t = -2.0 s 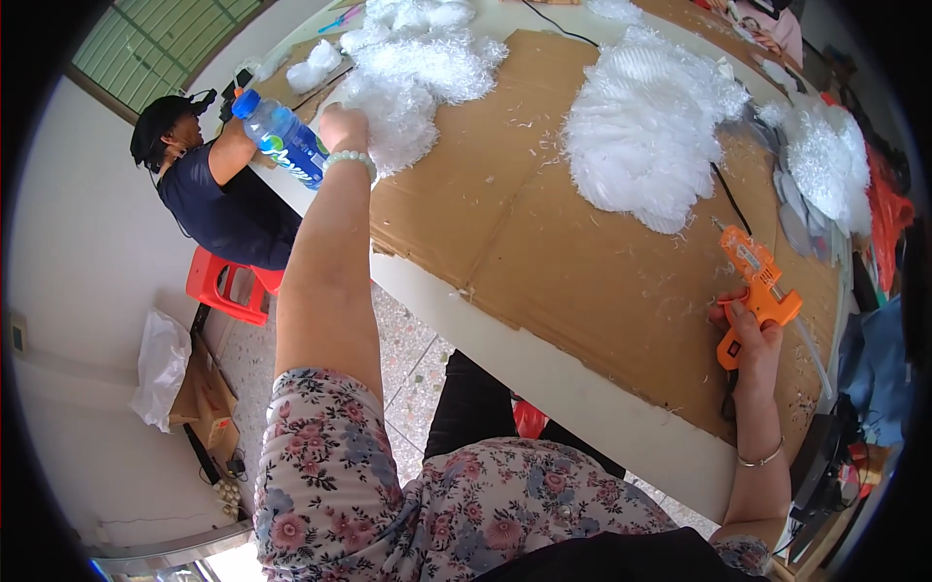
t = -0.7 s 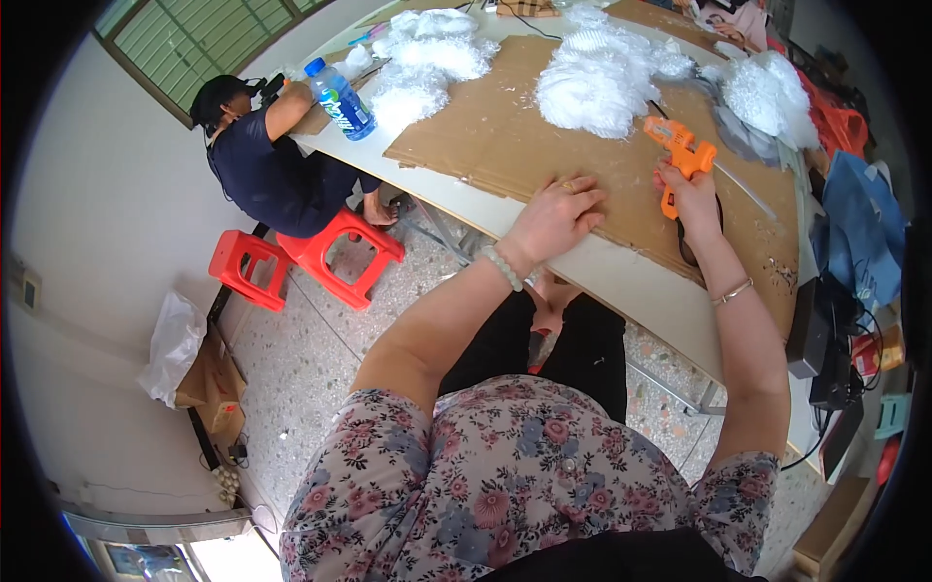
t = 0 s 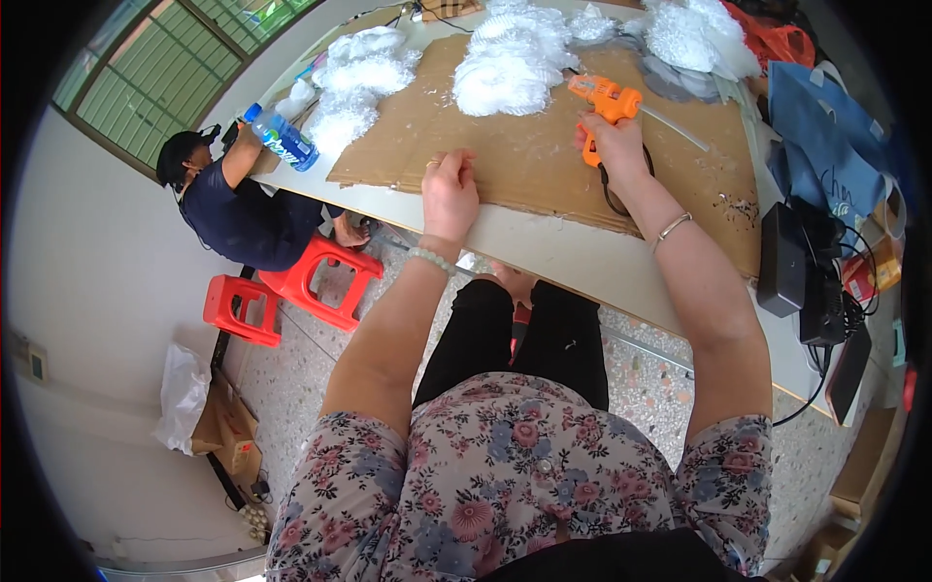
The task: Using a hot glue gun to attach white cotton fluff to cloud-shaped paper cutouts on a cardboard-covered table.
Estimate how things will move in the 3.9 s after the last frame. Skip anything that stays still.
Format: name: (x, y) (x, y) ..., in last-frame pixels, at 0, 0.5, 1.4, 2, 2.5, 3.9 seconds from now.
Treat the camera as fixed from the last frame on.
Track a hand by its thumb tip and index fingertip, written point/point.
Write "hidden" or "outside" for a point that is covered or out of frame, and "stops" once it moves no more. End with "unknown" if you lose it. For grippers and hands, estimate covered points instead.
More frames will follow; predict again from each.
orange hot glue gun: (609, 102) (595, 106) (615, 117) (648, 109) (646, 111) (642, 115)
left hand: (465, 167)/(470, 153) (480, 78)/(471, 77) (492, 28)/(495, 19) (589, 32)/(599, 27) (591, 44)/(592, 46) outside
right hand: (583, 115)/(582, 114) (568, 121)/(573, 123) (591, 124)/(590, 128) (625, 112)/(622, 114) (624, 112)/(620, 117) (616, 116)/(615, 120)

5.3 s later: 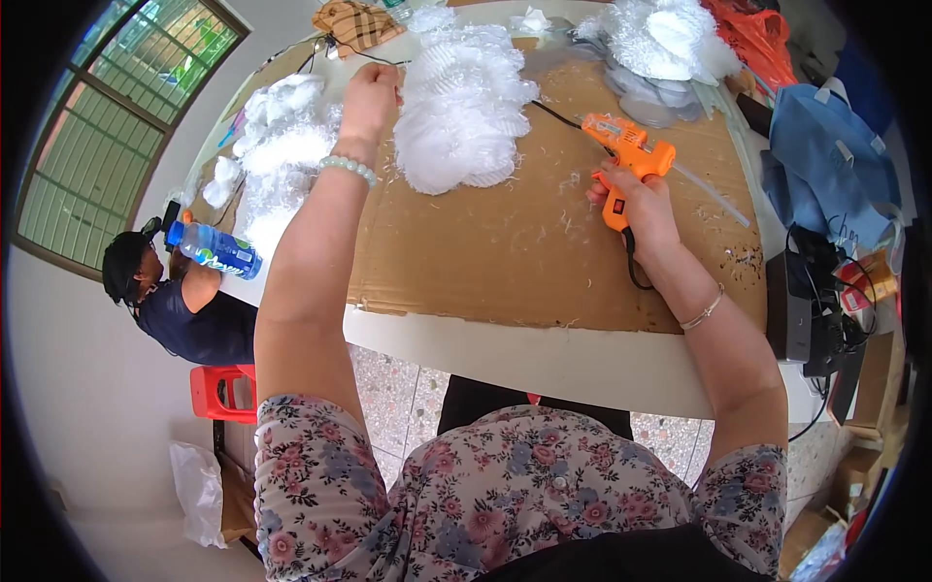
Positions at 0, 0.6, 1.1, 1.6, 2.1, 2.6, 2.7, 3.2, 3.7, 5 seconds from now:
orange hot glue gun: (632, 153) (626, 149) (625, 148) (631, 153) (627, 153) (619, 157) (618, 157) (592, 167) (595, 168) (577, 248)
white ribbed cloud-shaped cutout: hidden (451, 82) (425, 57) (377, 162) (449, 245) stops
left hand: (394, 65)/(401, 78) (449, 86)/(442, 80) (391, 38)/(398, 39) (341, 112)/(355, 117) (441, 198)/(446, 187) (448, 223)/(443, 205) (444, 223)/(442, 208) (494, 233)/(491, 218) (438, 232)/(450, 233) (552, 197)/(552, 181)
right hand: (610, 164)/(605, 162) (607, 163)/(603, 164) (606, 163)/(600, 162) (606, 162)/(601, 163) (603, 162)/(598, 157) (595, 169)/(593, 166) (593, 171)/(591, 169) (572, 191)/(575, 182) (577, 195)/(578, 183) (580, 241)/(564, 210)

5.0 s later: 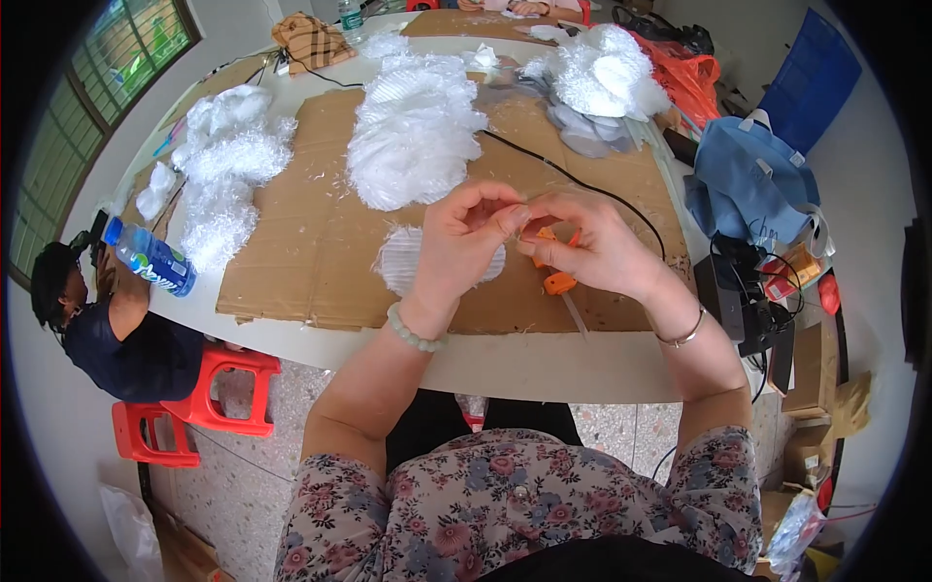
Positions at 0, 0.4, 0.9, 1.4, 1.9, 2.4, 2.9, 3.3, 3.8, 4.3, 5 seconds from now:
left hand: (515, 209)/(514, 196) (495, 217)/(501, 194) (502, 217)/(508, 198) (477, 205)/(505, 200) (481, 207)/(503, 193) (494, 213)/(511, 201) (481, 198)/(499, 188) (484, 200)/(506, 191) (485, 211)/(509, 194) (488, 201)/(497, 220) (476, 196)/(484, 189)
right hand: (538, 249)/(525, 222) (511, 230)/(507, 219) (520, 233)/(523, 226) (554, 196)/(553, 193) (515, 220)/(505, 202) (524, 216)/(522, 206) (511, 222)/(506, 207) (525, 208)/(527, 195) (517, 221)/(515, 219) (542, 218)/(546, 232) (787, 369)/(763, 372)

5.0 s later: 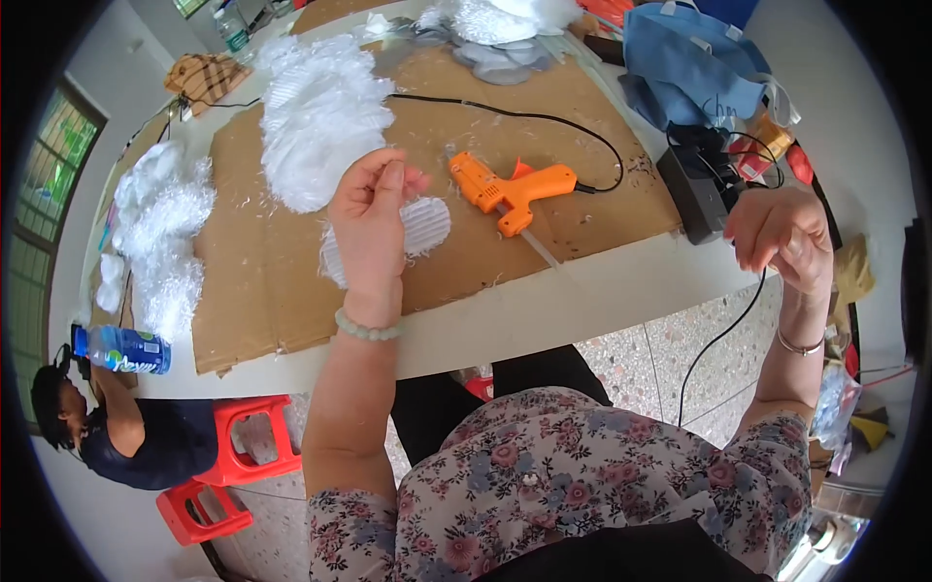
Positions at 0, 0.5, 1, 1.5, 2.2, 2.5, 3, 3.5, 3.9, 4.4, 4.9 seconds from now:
clear plastic cloud-shaped cutout: hidden hidden hidden hidden hidden (507, 43) (500, 47) (419, 150) (382, 180) (402, 160) (429, 224)
left hand: (394, 164)/(401, 154) (393, 165)/(386, 173) (400, 181)/(388, 152) (436, 172)/(424, 133) (427, 176)/(422, 145) (421, 173)/(422, 161) (414, 168)/(408, 165) (362, 158)/(366, 148) (316, 179)/(318, 157) (359, 166)/(332, 134) (393, 188)/(375, 113)
right hand: (795, 256)/(767, 264) (668, 225)/(651, 213) (531, 46)/(528, 41) (526, 57)/(534, 44) (517, 69)/(520, 65) (525, 41)/(523, 41) (513, 28)/(512, 28) (443, 127)/(439, 128) (520, 37)/(513, 47) (505, 55)/(502, 41) (432, 132)/(387, 121)

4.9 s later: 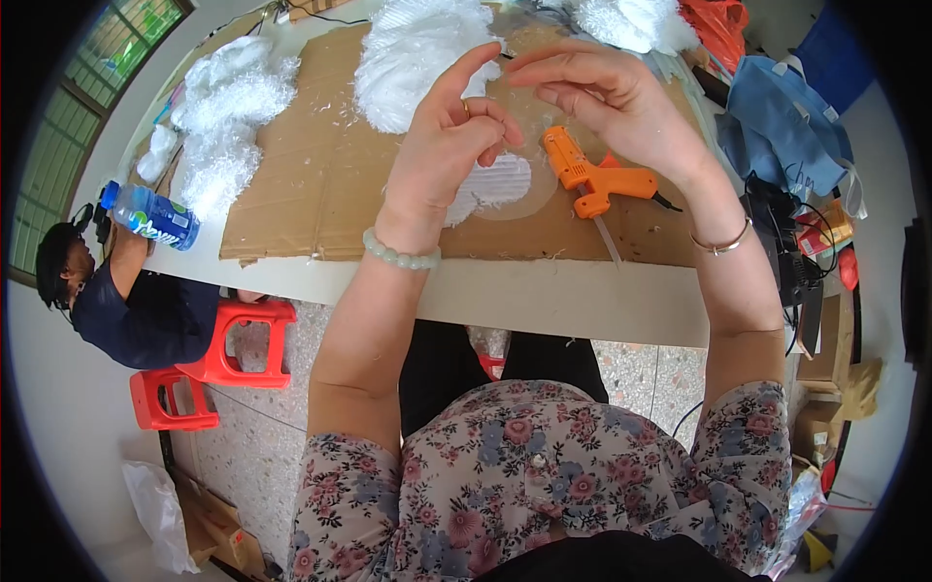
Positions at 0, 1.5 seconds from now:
clear plastic cloud-shaped cutout: (517, 178) (463, 177)
left hand: (496, 130)/(498, 58) (417, 158)/(425, 155)
right hand: (552, 92)/(515, 66) (535, 174)/(517, 169)

